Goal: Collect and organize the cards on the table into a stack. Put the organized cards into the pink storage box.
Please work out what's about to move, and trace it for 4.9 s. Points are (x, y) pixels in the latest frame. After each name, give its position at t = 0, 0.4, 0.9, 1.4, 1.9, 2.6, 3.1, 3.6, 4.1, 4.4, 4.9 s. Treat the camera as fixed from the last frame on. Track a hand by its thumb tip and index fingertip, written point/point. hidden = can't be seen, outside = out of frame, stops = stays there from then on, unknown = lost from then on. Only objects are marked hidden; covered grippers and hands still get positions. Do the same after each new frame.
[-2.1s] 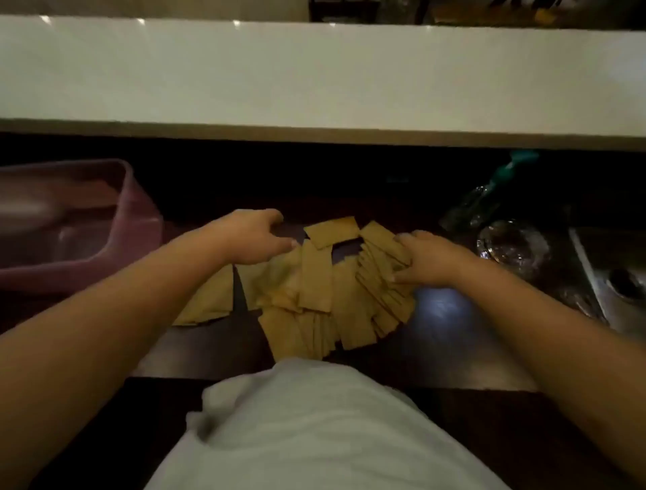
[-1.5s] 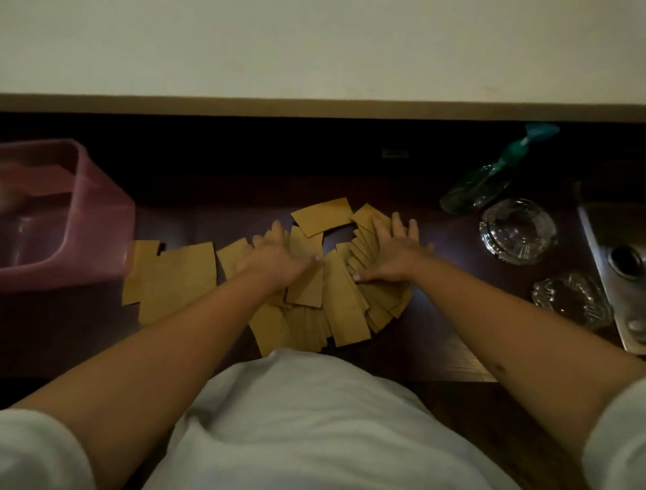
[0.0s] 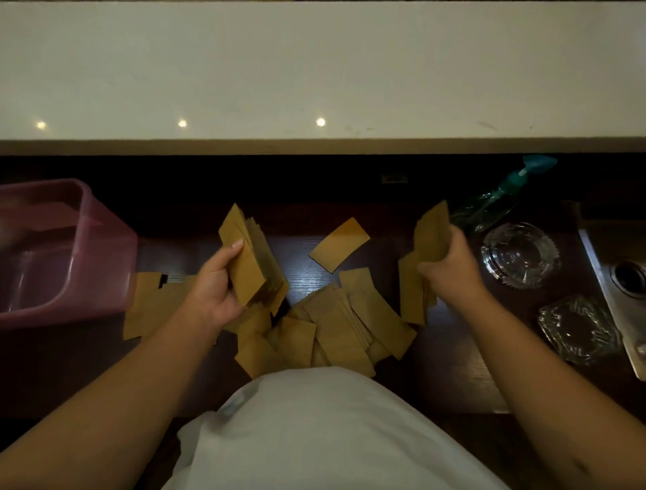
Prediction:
stack of brown cards: (252, 261) (332, 284) (311, 306) (312, 308) (312, 333) (306, 329) (175, 299) outside outside outside (11, 261)
left hand: (250, 245)/(262, 239) (317, 284)/(326, 270) (302, 303)/(324, 293) (293, 290)/(325, 283) (313, 321)/(340, 315) (322, 313)/(336, 295) (187, 289)/(201, 261) outside outside outside outside
right hand: (418, 266)/(431, 228) (349, 282)/(356, 242) (315, 285)/(311, 272) (366, 234)/(347, 227) (322, 265)/(299, 259) (281, 299)/(324, 247) (159, 329)/(208, 249) outside outside outside outside/(21, 274)

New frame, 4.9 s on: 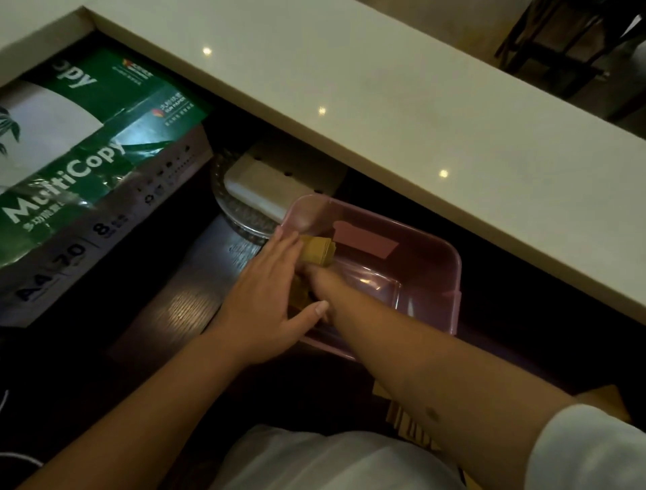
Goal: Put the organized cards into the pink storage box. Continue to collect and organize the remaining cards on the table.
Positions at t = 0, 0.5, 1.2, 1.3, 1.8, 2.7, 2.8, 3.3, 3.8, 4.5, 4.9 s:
stack of brown cards: (406, 422) (406, 422) (406, 422) (406, 422) (426, 397) (442, 412) (447, 415) (443, 407) (484, 410) (520, 422) (541, 483)
left hand: (329, 299)/(303, 234) (328, 297)/(306, 239) (343, 316)/(321, 246) (384, 362)/(376, 288) (430, 417)/(384, 362) (464, 415)/(444, 399) (481, 407)/(451, 397) (458, 424)/(444, 385) (484, 416)/(470, 379) (550, 423)/(549, 407) outside/(598, 487)
right hand: (284, 261)/(291, 266) (289, 256)/(305, 265) (389, 272)/(391, 254) (497, 313)/(501, 287) (488, 429)/(519, 407) (464, 417)/(462, 405) (466, 415)/(466, 407) (466, 464)/(488, 385) (542, 399)/(552, 377) (612, 387)/(581, 348) (589, 405)/(540, 407)

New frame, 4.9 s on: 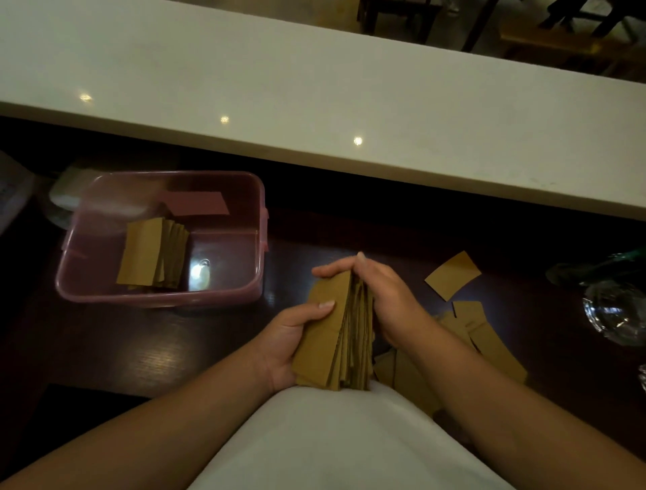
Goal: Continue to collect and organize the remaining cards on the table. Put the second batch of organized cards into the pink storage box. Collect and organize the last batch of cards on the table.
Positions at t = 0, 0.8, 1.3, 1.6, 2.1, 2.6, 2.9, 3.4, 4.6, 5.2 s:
stack of brown cards: (336, 331) (331, 277) (301, 277) (268, 279) (143, 227) (176, 240) (193, 248) (186, 250) (194, 250) (194, 250)
stack of brown cards: (459, 349) (459, 349) (459, 349) (459, 349) (459, 349) (459, 349) (459, 349) (459, 349) (443, 366) (436, 352)
left hand: (342, 319)/(365, 312) (342, 260)/(331, 235) (311, 248)/(276, 200) (275, 249)/(259, 221) (138, 211)/(169, 201) (70, 195)/(32, 160) (116, 246)/(83, 191) (118, 248)/(89, 195) (387, 400)/(393, 373) (406, 365)/(369, 341)
right hand: (353, 255)/(321, 272) (334, 255)/(334, 250) (286, 311)/(304, 255) (246, 309)/(270, 250) (116, 258)/(163, 228) (161, 240)/(182, 231) (178, 250)/(198, 239) (164, 244)/(180, 245) (430, 417)/(485, 363) (461, 356)/(503, 339)

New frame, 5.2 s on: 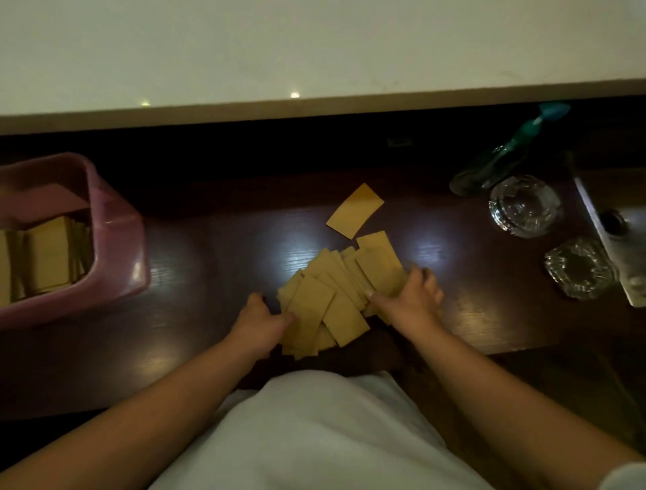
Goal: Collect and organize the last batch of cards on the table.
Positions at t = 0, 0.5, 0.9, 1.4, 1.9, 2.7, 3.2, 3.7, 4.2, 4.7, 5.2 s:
stack of brown cards: (336, 293) (310, 294) (304, 285) (304, 292) (307, 284) (299, 264) (304, 266) (349, 237) (309, 248) (303, 259) (291, 243)
left hand: (303, 313)/(274, 300) (312, 312)/(269, 278) (305, 301)/(293, 284) (303, 289)/(304, 278) (296, 282)/(298, 268) (301, 259)/(305, 252) (285, 247)/(302, 245) (264, 242)/(270, 238) (275, 232)/(292, 231) (281, 234)/(309, 239) (311, 248)/(316, 233)
right hand: (365, 290)/(408, 262) (321, 305)/(355, 272) (316, 275)/(326, 269) (304, 287)/(320, 271) (321, 282)/(320, 271) (299, 268)/(311, 235) (311, 268)/(316, 241) (343, 240)/(349, 225) (324, 249)/(323, 227) (300, 258)/(306, 234) (290, 276)/(309, 236)

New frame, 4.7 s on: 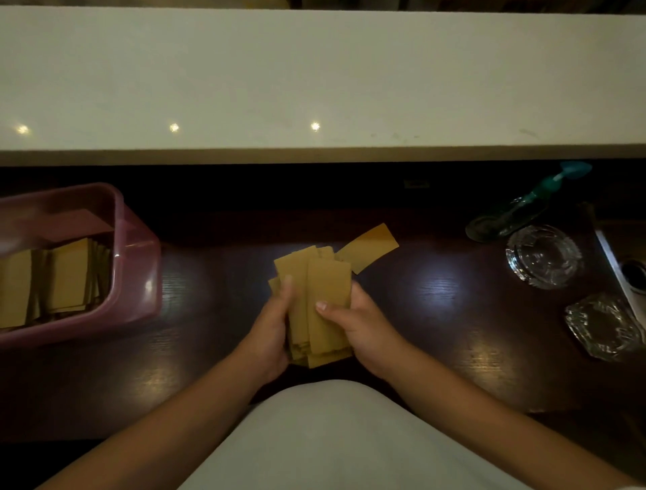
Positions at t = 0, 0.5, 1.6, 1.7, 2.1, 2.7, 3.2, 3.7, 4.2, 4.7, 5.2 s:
stack of brown cards: (315, 305) (305, 289) (337, 293) (337, 292) (332, 296) (329, 268) (224, 285) (226, 349) (253, 331) (259, 318) (261, 319)
single brown card: (368, 248) (368, 248) (368, 248) (368, 248) (368, 248) (368, 248) (368, 248) (368, 248) (364, 252) (346, 273) (308, 320)
single brown card: (305, 346) (305, 346) (305, 346) (305, 346) (305, 346) (305, 346) (305, 346) (301, 345) (364, 241) (345, 271) (302, 317)
left hand: (294, 275)/(321, 280) (324, 294)/(329, 275) (330, 311)/(333, 265) (327, 310)/(329, 265) (321, 311)/(316, 256) (333, 273)/(305, 244) (210, 266)/(244, 259) (211, 343)/(249, 323) (248, 325)/(276, 315) (254, 312)/(279, 304) (256, 321)/(285, 309)
right hand: (311, 301)/(319, 274) (300, 318)/(321, 277) (337, 310)/(354, 259) (336, 313)/(356, 254) (335, 315)/(342, 278) (322, 285)/(337, 262) (298, 307)/(317, 269) (312, 331)/(312, 302) (372, 239)/(396, 233) (350, 271)/(364, 255) (303, 287)/(288, 265)

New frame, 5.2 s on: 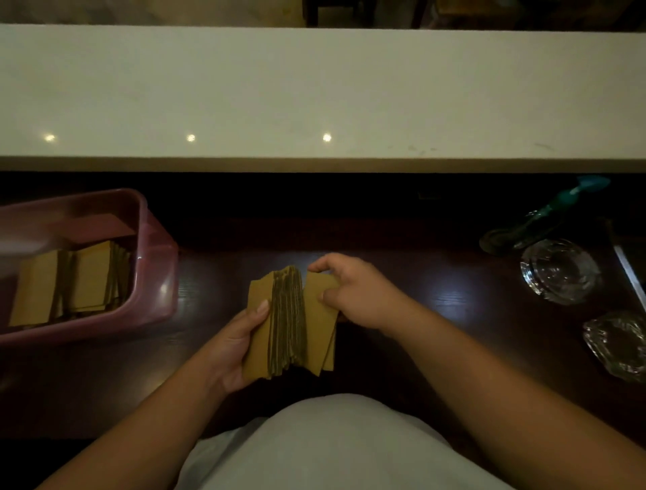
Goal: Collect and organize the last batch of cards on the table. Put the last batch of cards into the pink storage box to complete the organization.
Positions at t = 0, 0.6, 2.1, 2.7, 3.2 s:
stack of brown cards: (277, 323) (272, 339) (79, 255) (119, 273) (135, 269)
left hand: (273, 324)/(299, 314) (280, 320)/(307, 304) outside outside outside
right hand: (318, 294)/(304, 271) (269, 305)/(292, 258) (50, 263)/(94, 238) (96, 276)/(124, 272) (102, 263)/(146, 258)

